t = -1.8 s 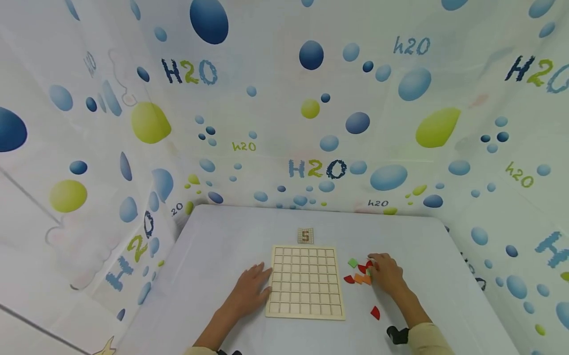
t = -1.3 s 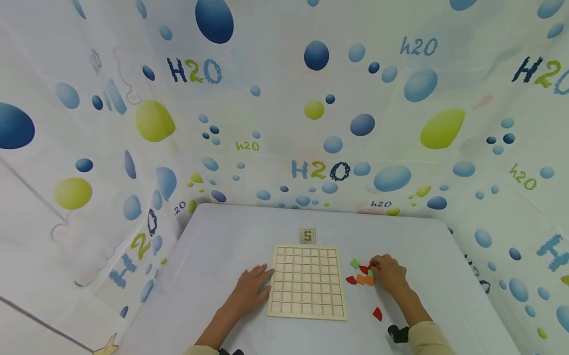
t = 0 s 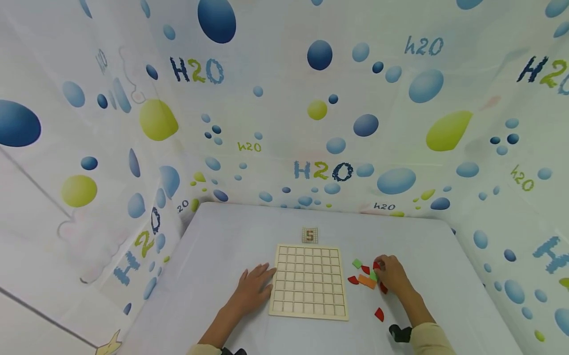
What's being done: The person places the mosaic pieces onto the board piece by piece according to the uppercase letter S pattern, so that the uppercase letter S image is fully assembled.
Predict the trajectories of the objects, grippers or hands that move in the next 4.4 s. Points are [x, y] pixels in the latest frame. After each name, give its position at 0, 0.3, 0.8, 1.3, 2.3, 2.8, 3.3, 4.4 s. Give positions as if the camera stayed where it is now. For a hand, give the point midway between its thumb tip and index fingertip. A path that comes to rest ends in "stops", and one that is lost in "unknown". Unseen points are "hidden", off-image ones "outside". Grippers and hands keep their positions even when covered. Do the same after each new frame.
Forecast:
red quarter-circle tile: [377, 264] [377, 264] [368, 257] [335, 255] [317, 260] stops
right hand: [368, 267] [368, 266] [358, 260] [325, 256] [308, 262] [316, 261] [350, 263] [344, 260]

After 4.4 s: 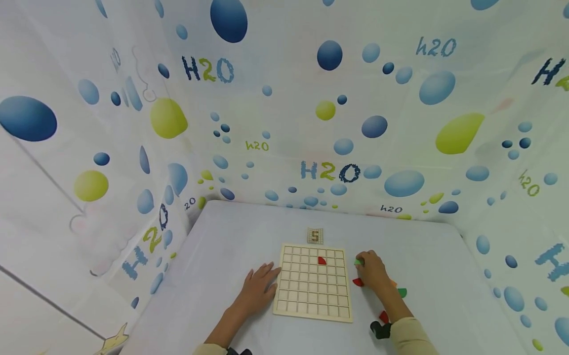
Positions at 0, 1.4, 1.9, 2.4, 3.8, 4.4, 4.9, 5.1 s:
light green square tile: [358, 262] [314, 260] stops
right hand: [350, 262] [304, 262] [305, 261] [324, 257] [353, 269] [349, 268] stops

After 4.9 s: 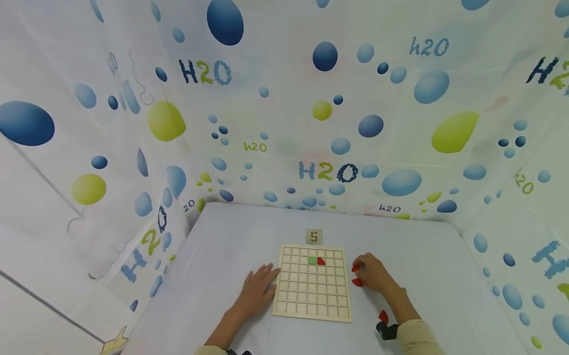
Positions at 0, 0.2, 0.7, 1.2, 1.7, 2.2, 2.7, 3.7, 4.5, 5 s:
red quarter-circle tile: [356, 267] [355, 267] [351, 262] [334, 254] [306, 258] stops
right hand: [348, 270] [347, 269] [342, 264] [326, 255] [298, 260] [296, 263] [295, 262] [348, 266] [370, 278] [370, 277]

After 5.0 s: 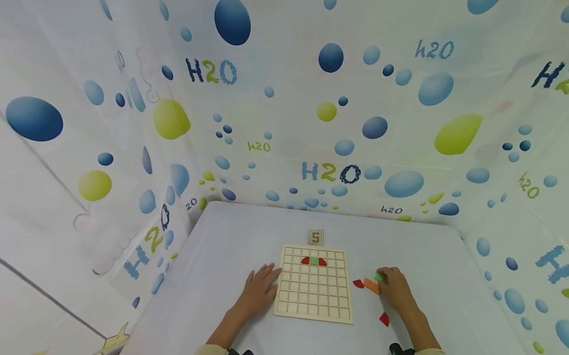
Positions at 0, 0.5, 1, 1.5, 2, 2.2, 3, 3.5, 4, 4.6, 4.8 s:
light green square tile: [379, 277] [377, 276] [366, 271] [329, 262] [308, 266] stops
right hand: [372, 278] [369, 277] [358, 270] [320, 263] [298, 270] [297, 271] [297, 272] [305, 269] [344, 274] [348, 283] [348, 282]

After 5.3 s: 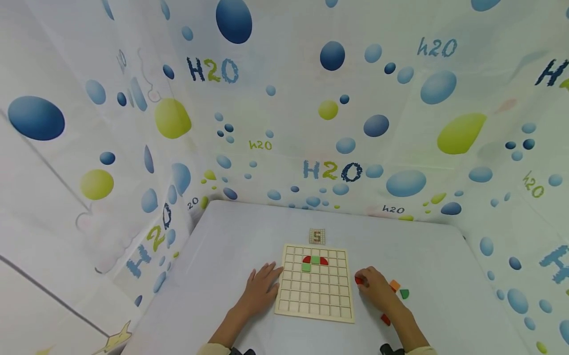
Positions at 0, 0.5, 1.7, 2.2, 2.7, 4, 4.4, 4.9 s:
red quarter-circle tile: [359, 280] [347, 272] [308, 274] stops
right hand: [350, 282] [337, 273] [299, 279] [298, 278] [299, 276] [307, 272] [341, 272] [362, 283]

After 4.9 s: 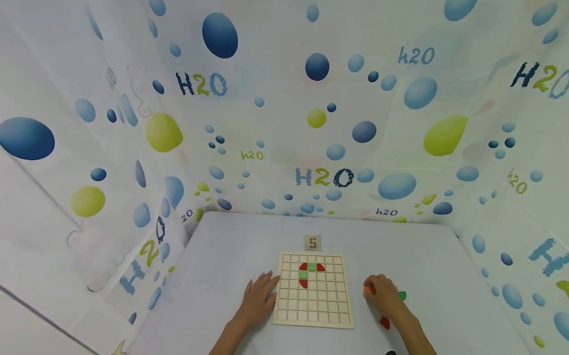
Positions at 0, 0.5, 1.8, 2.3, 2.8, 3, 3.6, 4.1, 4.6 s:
orange square tile: [367, 291] [366, 291] [334, 278] [314, 284] stops
right hand: [358, 290] [357, 290] [324, 279] [304, 287] [303, 288] [303, 288] [355, 282] [394, 296] [394, 295]

